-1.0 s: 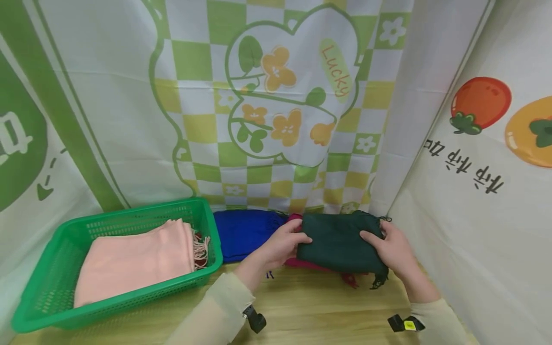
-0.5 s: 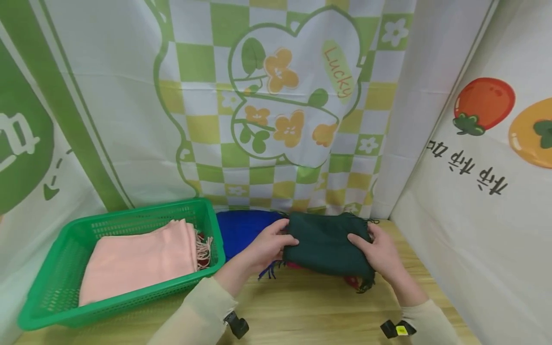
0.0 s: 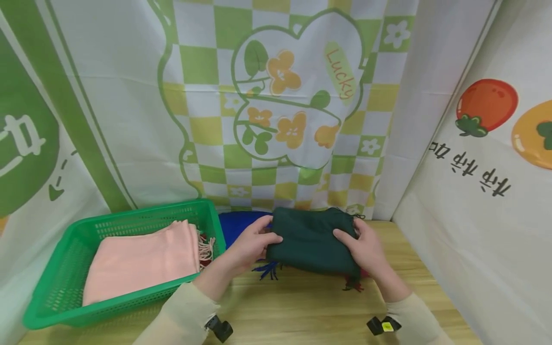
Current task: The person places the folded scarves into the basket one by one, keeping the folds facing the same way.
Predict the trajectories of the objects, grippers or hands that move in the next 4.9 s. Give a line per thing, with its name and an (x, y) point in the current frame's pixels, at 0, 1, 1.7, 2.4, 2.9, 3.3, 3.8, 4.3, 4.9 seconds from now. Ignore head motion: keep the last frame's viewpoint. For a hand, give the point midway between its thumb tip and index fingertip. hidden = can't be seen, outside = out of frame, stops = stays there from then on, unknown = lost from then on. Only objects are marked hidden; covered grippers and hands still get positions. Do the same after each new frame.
dark green folded scarf: (312, 241) (279, 231) (251, 229) (226, 231) (207, 232) (192, 236) (170, 243) (152, 247) (136, 252)
left hand: (275, 226) (243, 220) (215, 219) (189, 225) (171, 229) (155, 233) (133, 243) (114, 250) (97, 249)
right hand: (329, 228) (300, 221) (274, 218) (251, 221) (234, 222) (224, 225) (206, 229) (186, 231) (172, 229)

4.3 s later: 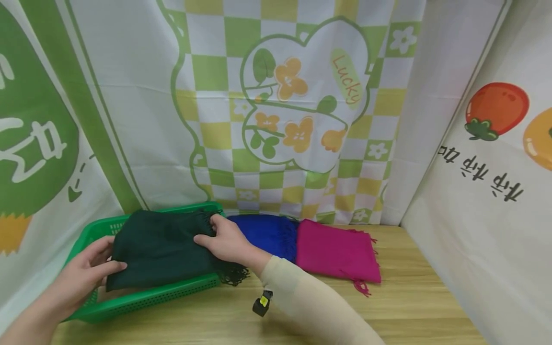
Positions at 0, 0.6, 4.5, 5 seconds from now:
dark green folded scarf: (163, 247) (148, 252) (156, 253) (156, 252)
left hand: (128, 249) (112, 248) unknown
right hand: (195, 232) (182, 230) (191, 251) (205, 245)

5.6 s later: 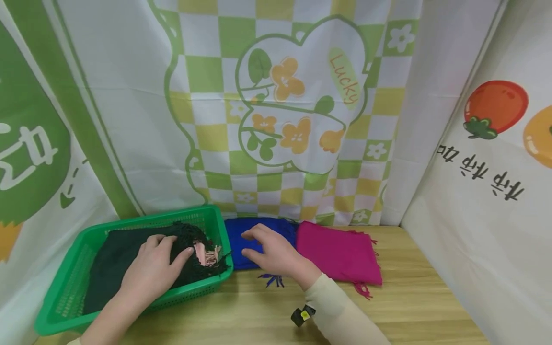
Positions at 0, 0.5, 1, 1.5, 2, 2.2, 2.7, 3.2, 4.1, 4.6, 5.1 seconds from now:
left hand: (180, 242) (210, 240) (234, 244) (255, 246) (272, 246) (277, 246) (288, 243) (293, 244) (297, 246) (298, 253) (297, 260)
right hand: (236, 242) (264, 237) (286, 236) (307, 236) (324, 237) (331, 238) (345, 239) (351, 241) (355, 246) (355, 248) (355, 251)

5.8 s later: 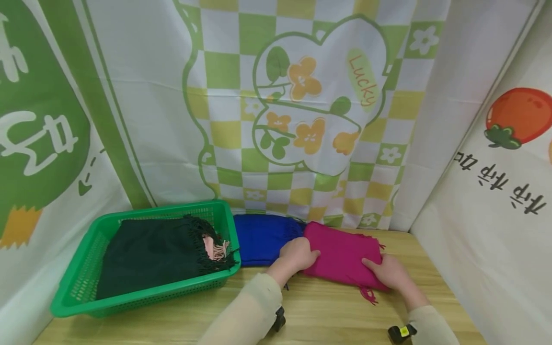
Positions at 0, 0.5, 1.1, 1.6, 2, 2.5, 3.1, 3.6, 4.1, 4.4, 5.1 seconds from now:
left hand: (306, 254) (305, 252) (306, 250) (309, 253) (310, 253) (309, 248) (309, 246) (309, 243) (312, 243) stops

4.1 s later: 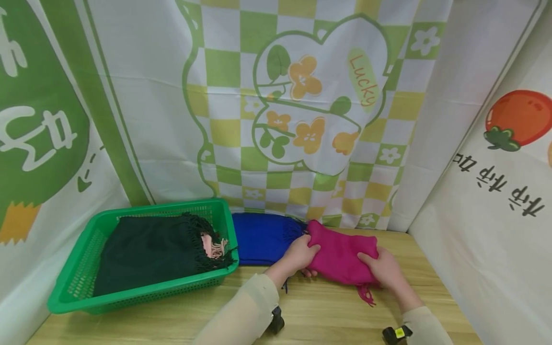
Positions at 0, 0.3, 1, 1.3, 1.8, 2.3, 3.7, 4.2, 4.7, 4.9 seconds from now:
magenta folded scarf: (342, 255) (343, 255) (343, 255) (343, 254) (344, 253) (342, 252) (330, 250) (325, 249) (319, 247) (316, 245)
left hand: (311, 242) (312, 242) (312, 243) (312, 242) (312, 240) (310, 239) (297, 238) (292, 237) (287, 234) (284, 234)
right hand: (354, 250) (354, 249) (354, 248) (354, 248) (355, 245) (354, 245) (345, 244) (340, 243) (335, 240) (332, 239)

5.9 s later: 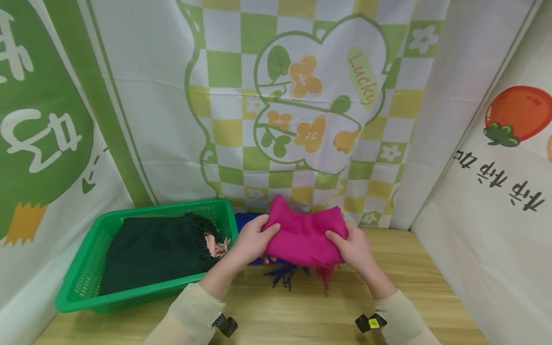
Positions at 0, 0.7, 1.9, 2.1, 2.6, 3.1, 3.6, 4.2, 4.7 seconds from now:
magenta folded scarf: (304, 235) (292, 232) (265, 231) (260, 231) (245, 232) (232, 231) (215, 232) (196, 231) (175, 231)
left hand: (273, 223) (261, 221) (233, 223) (228, 223) (214, 223) (200, 224) (182, 225) (160, 225) (141, 228)
right hand: (322, 231) (311, 227) (286, 224) (281, 223) (268, 221) (256, 221) (240, 219) (223, 216) (205, 217)

